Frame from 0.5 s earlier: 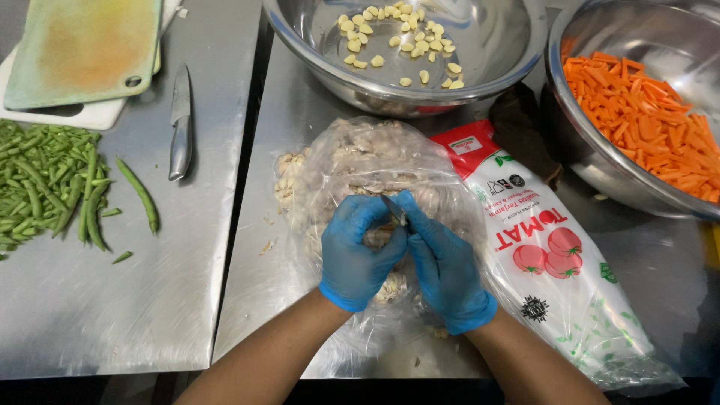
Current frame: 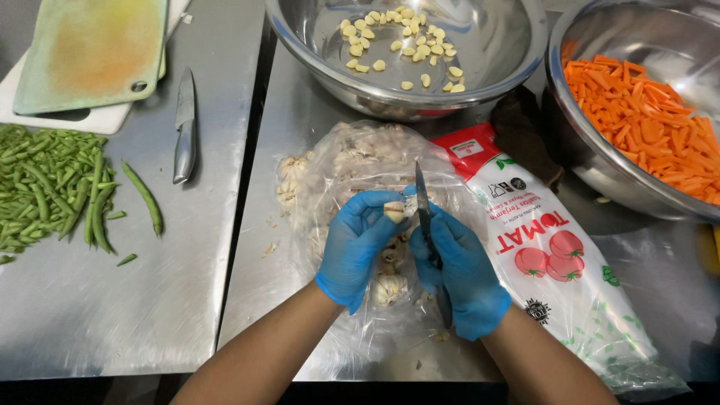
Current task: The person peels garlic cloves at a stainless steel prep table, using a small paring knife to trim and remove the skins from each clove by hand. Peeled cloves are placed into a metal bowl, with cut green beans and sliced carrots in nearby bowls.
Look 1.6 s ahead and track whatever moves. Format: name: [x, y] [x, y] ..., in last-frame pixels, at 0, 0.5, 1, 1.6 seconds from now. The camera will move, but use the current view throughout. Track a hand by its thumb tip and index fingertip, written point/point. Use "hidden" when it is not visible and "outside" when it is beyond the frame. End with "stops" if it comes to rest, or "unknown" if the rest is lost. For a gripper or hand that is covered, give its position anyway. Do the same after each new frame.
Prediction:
small dark paring knife: [425, 219] [465, 207] [456, 218] [460, 222]
garlic clove: [395, 210] [395, 212] [411, 224] [410, 221]
left hand: [398, 210]/[400, 187] [402, 214]/[396, 195] [407, 228]/[400, 210] [408, 230]/[409, 223]
right hand: [435, 222]/[412, 211] [453, 222]/[438, 201] [418, 231]/[415, 228] [423, 229]/[421, 212]

